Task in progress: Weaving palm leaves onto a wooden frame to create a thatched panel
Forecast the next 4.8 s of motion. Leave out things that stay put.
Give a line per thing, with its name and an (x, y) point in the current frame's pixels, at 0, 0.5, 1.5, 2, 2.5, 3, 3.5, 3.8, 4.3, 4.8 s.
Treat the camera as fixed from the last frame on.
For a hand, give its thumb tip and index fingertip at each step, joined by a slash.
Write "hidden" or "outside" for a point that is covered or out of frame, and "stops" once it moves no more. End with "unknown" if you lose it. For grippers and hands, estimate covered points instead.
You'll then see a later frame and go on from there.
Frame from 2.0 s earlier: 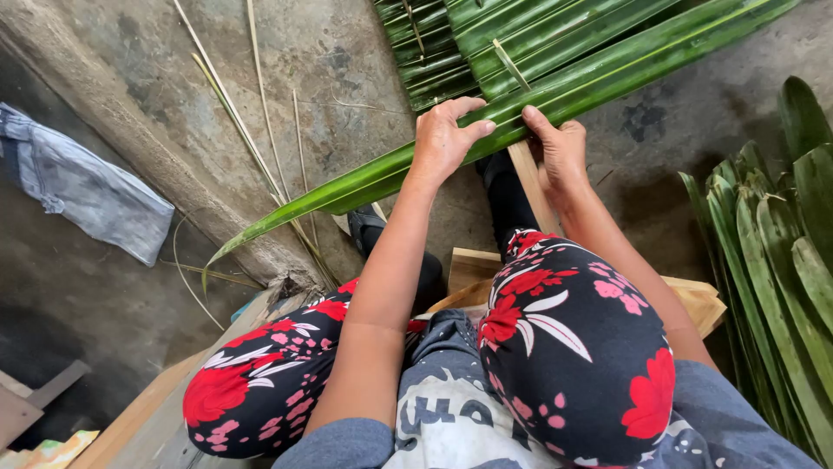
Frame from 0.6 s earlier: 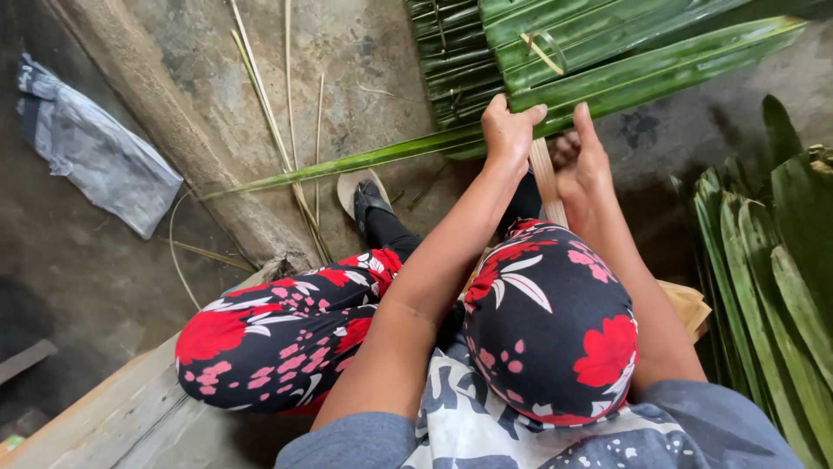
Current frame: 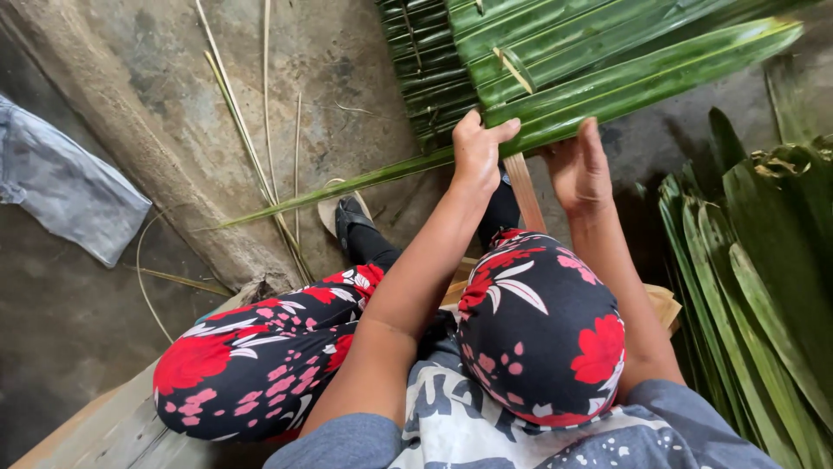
long green palm leaf: (560, 112) (592, 95) (561, 139) (556, 130) (557, 134) (562, 129) (557, 125) (555, 126) (557, 143) (555, 109)
left hand: (523, 118)/(504, 106) (508, 124)/(492, 117) (478, 126)/(493, 132) (474, 115)/(480, 117) (476, 100)/(458, 118) (501, 108)/(469, 88) (470, 91)/(470, 98) (482, 138)/(481, 150) (475, 134)/(474, 141) (475, 120)/(477, 133)
right hand: (593, 120)/(560, 102) (752, 41)/(754, 47) (601, 118)/(599, 132) (608, 103)/(609, 133) (605, 104)/(610, 141) (604, 98)/(605, 127) (604, 101)/(615, 146) (604, 99)/(614, 147) (601, 126)/(605, 174) (611, 74)/(624, 126)

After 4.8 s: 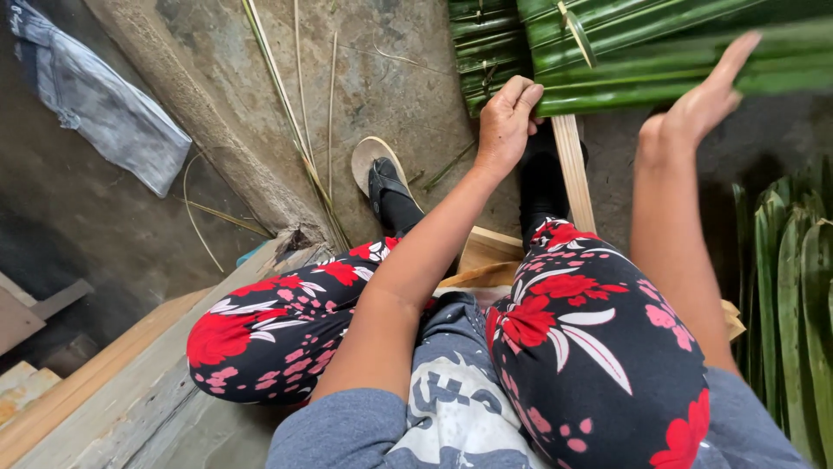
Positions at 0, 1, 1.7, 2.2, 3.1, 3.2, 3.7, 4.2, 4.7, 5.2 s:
long green palm leaf: (651, 78) (657, 57) (656, 68) (662, 66) (663, 41) (669, 41) (655, 45) (661, 27) (670, 24) (701, 2)
thatched leaf panel on a wooden slat: (631, 21) (651, 11) (655, 1) (658, 9) (655, 4) (662, 4) outside (665, 1) outside outside
thin stitching strip: (578, 35) (578, 35) (578, 35) (578, 35) (578, 35) (578, 35) (578, 35) (578, 35) (600, 11) hidden
left hand: (538, 88)/(538, 105) (587, 134)/(585, 144) (563, 112)/(561, 138) (546, 72)/(568, 77) (585, 45)/(581, 43) (602, 43)/(586, 32) (597, 45)/(577, 36) (579, 35)/(563, 25) outside unknown
right hand: (749, 37)/(744, 102) (774, 4)/(768, 50) (758, 45)/(727, 51) (771, 32)/(755, 43) outside/(783, 2) outside (678, 3)/(673, 6) outside outside/(621, 0) outside

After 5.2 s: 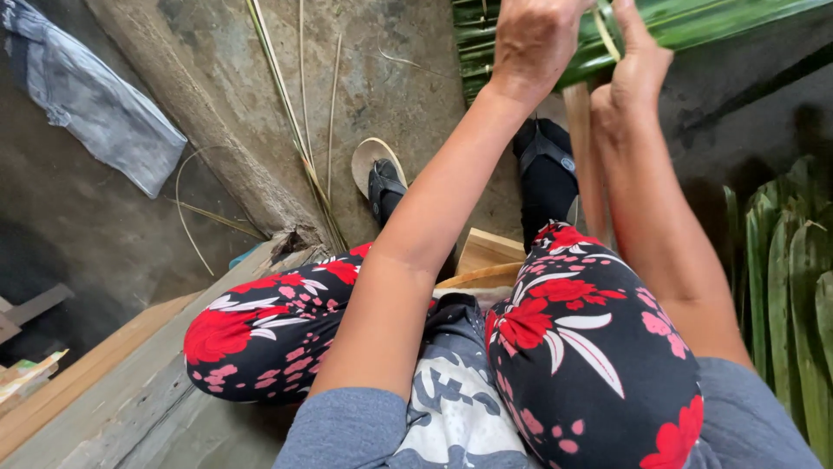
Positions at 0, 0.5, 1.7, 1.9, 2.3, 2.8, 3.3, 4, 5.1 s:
long green palm leaf: (683, 23) (736, 4) (701, 15) (702, 19) (701, 21) (704, 14) (701, 9) (718, 1) (649, 16)
thatched leaf panel on a wooden slat: (677, 12) outside outside outside outside outside outside outside outside
thin stitching strip: hidden hidden outside outside outside outside outside outside (541, 117)
right hand: (617, 1)/outside outside outside outside/(641, 0) outside outside outside outside/(622, 0) outside/(575, 36)

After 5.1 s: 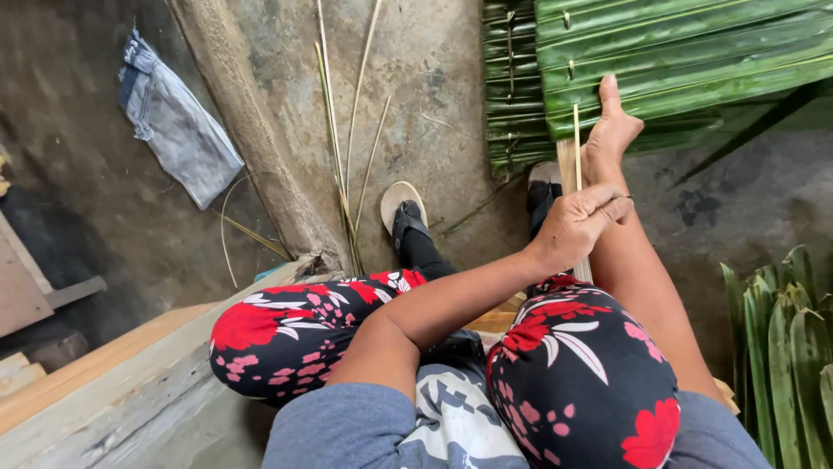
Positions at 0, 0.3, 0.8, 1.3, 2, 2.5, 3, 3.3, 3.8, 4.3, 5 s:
long green palm leaf: (677, 98) (673, 98) (700, 97) (712, 91) (691, 90) (688, 101) stops
thatched leaf panel on a wooden slat: (670, 50) (667, 53) (686, 50) (687, 35) outside (651, 50) stops
thin stitching strip: (578, 163) (582, 160) (594, 148) (620, 89) stops
left hand: (627, 204)/(614, 226) (628, 207)/(618, 229) (635, 219)/(639, 236) (642, 88)/(642, 36) (613, 88)/(615, 39) (492, 220)/(505, 166) (414, 308)/(407, 252) (397, 328)/(386, 271) (386, 327)/(395, 283) (374, 336)/(384, 299) (376, 341)/(384, 300)
right hand: (609, 78)/(610, 108) (609, 77)/(614, 104) (641, 81)/(624, 82) (667, 82)/(671, 129) (652, 85)/(654, 102) (633, 137)/(641, 138) (657, 234)/(679, 221) (655, 292)/(679, 281) (650, 352)/(659, 349) (787, 427)/(803, 423) outside

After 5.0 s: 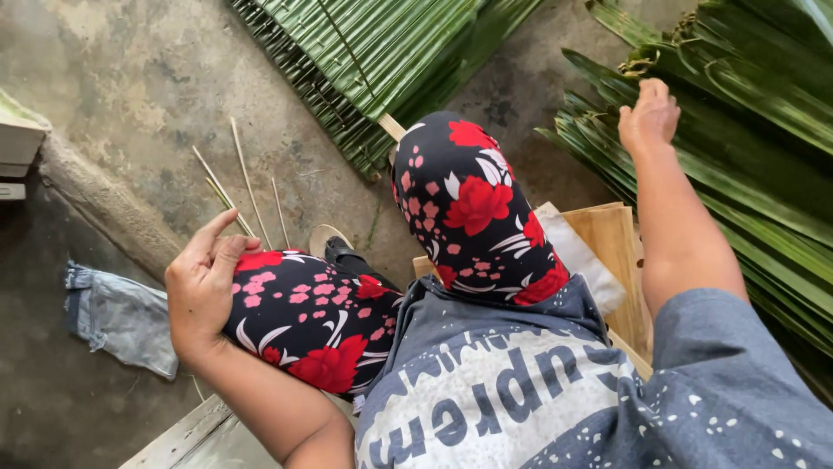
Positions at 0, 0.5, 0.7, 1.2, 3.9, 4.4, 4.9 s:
left hand: (237, 233)/(237, 212) (238, 229)/(236, 208) (242, 225)/(240, 204) (225, 239)/(225, 216) (207, 253)/(206, 231) (222, 253)/(218, 235) (218, 258)/(215, 238)
right hand: (625, 106)/(642, 79) (712, 90)/(740, 65) (714, 105)/(779, 62) (730, 104)/(778, 70) unknown

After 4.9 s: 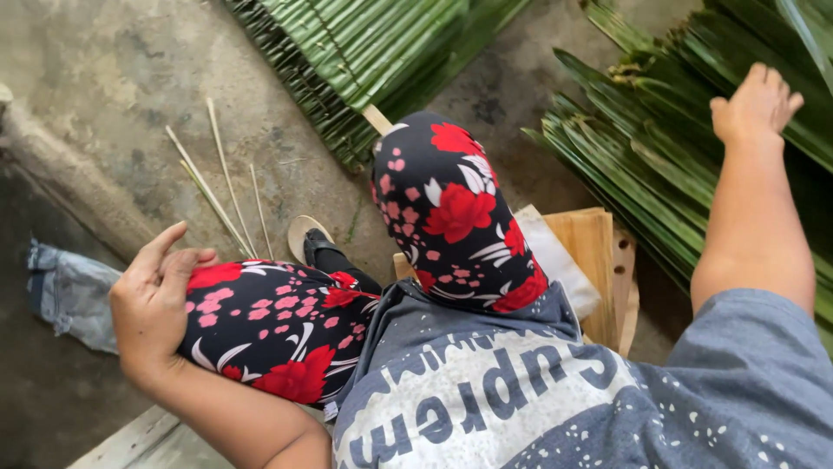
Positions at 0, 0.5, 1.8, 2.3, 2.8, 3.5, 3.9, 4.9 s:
long green palm leaf: hidden hidden hidden hidden (402, 9) (376, 128) (377, 118) (395, 99)
left hand: (185, 249)/(184, 227) (183, 257)/(180, 233) (173, 237)/(169, 213) (163, 263)/(154, 236) (141, 316)/(131, 287) (364, 133)/(349, 121) (371, 121)/(365, 118) (369, 120)/(358, 106)

